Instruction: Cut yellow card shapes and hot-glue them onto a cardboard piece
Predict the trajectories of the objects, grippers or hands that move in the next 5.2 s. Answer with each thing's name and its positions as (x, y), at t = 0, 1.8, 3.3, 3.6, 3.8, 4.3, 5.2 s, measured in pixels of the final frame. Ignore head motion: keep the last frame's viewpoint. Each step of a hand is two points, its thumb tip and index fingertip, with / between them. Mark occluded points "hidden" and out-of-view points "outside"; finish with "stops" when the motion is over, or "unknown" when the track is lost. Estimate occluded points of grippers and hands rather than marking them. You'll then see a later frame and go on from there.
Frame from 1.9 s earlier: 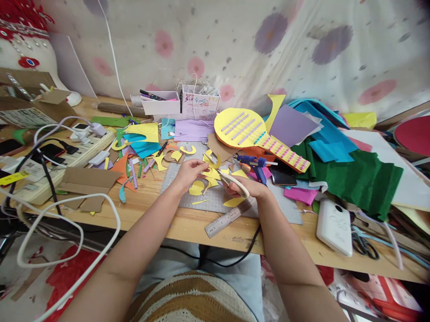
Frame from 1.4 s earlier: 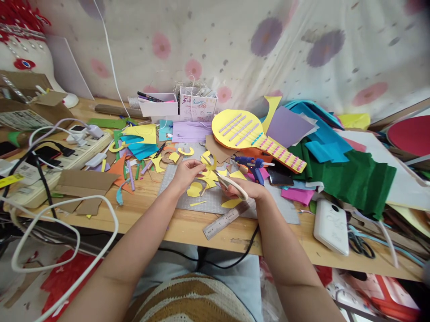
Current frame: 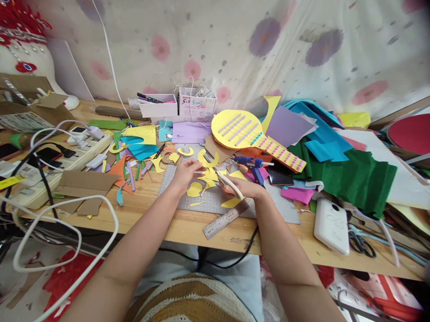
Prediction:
white-handled scissors: (226, 183) (216, 174) stops
yellow C-shaped card piece: (207, 163) (178, 159) stops
smartphone: (281, 179) (272, 169) (284, 197) (281, 194) stops
left hand: (204, 163)/(200, 166) (179, 150)/(175, 154) stops
right hand: (223, 189)/(224, 190) (262, 175)/(275, 162) (294, 197)/(289, 186) (289, 198)/(279, 187) (289, 194)/(280, 182) (295, 202)/(281, 191) (297, 203)/(286, 197)

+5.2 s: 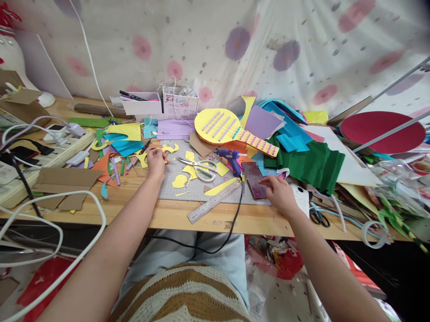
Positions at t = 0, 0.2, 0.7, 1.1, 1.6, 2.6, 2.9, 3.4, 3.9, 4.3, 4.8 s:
white-handled scissors: (201, 168) (201, 168) (201, 168) (201, 168) (201, 168) (197, 165) (197, 165) (196, 163) (191, 161) stops
yellow C-shaped card piece: (165, 157) (164, 157) (182, 153) (185, 156) (152, 144) (166, 168) stops
brown C-shaped cardboard piece: hidden hidden hidden (152, 144) (152, 144) (152, 144) (152, 144) (153, 144) (155, 138) (176, 157) (176, 161)
left hand: (163, 148)/(160, 151) (162, 148)/(160, 151) (181, 154)/(179, 151) (187, 157)/(186, 154) (156, 141)/(156, 147) unknown
right hand: (269, 188)/(260, 184) (272, 186)/(266, 183) (249, 173)/(248, 171) (198, 161)/(202, 157) (195, 158)/(197, 157) (201, 170)/(206, 166) (200, 171)/(206, 166) (201, 171)/(206, 167) (208, 168)/(215, 170) (226, 172)/(237, 179) (225, 165)/(233, 163)

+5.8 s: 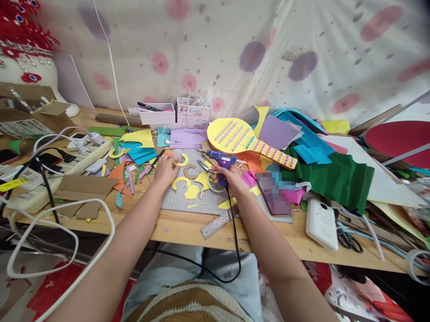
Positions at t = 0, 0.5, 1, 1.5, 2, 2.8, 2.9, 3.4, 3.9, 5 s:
yellow C-shaped card piece: (184, 161) (179, 154) (178, 151) (177, 153) (185, 160) (179, 160) (172, 158) (187, 161) (192, 158) (189, 168)
left hand: (178, 165)/(178, 161) (179, 163)/(176, 161) (181, 161)/(180, 159) (186, 161)/(183, 161) (191, 170)/(189, 168) (178, 164)/(178, 164) (177, 159)/(176, 164) (182, 156)/(184, 170) (191, 161)/(188, 163) (189, 172)/(184, 164)

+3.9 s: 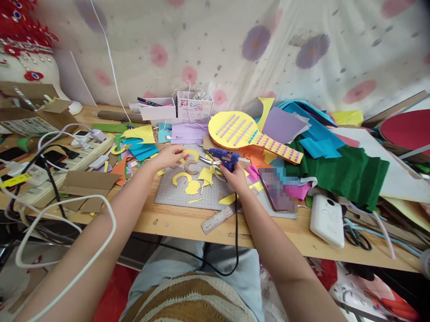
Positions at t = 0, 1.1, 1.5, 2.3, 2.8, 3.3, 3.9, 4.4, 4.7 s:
yellow C-shaped card piece: (191, 154) (190, 164) (192, 164) (201, 163) (202, 161) (202, 161) (201, 160) (195, 173) (195, 173)
brown C-shaped cardboard piece: (191, 166) hidden hidden hidden hidden hidden (189, 162) (179, 156) (183, 159)
left hand: (191, 157)/(188, 159) (190, 168)/(185, 160) (193, 165)/(191, 161) (203, 166)/(198, 165) (203, 167)/(199, 165) (203, 168)/(199, 167) (201, 167)/(196, 162) (175, 149)/(178, 151) (180, 152)/(185, 152)
right hand: (220, 165)/(224, 163) (220, 166)/(224, 165) (220, 165)/(224, 163) (209, 171)/(214, 165) (210, 170)/(216, 165) (210, 170)/(217, 165) (212, 167)/(218, 164) (220, 161)/(221, 164) (219, 162)/(219, 167)

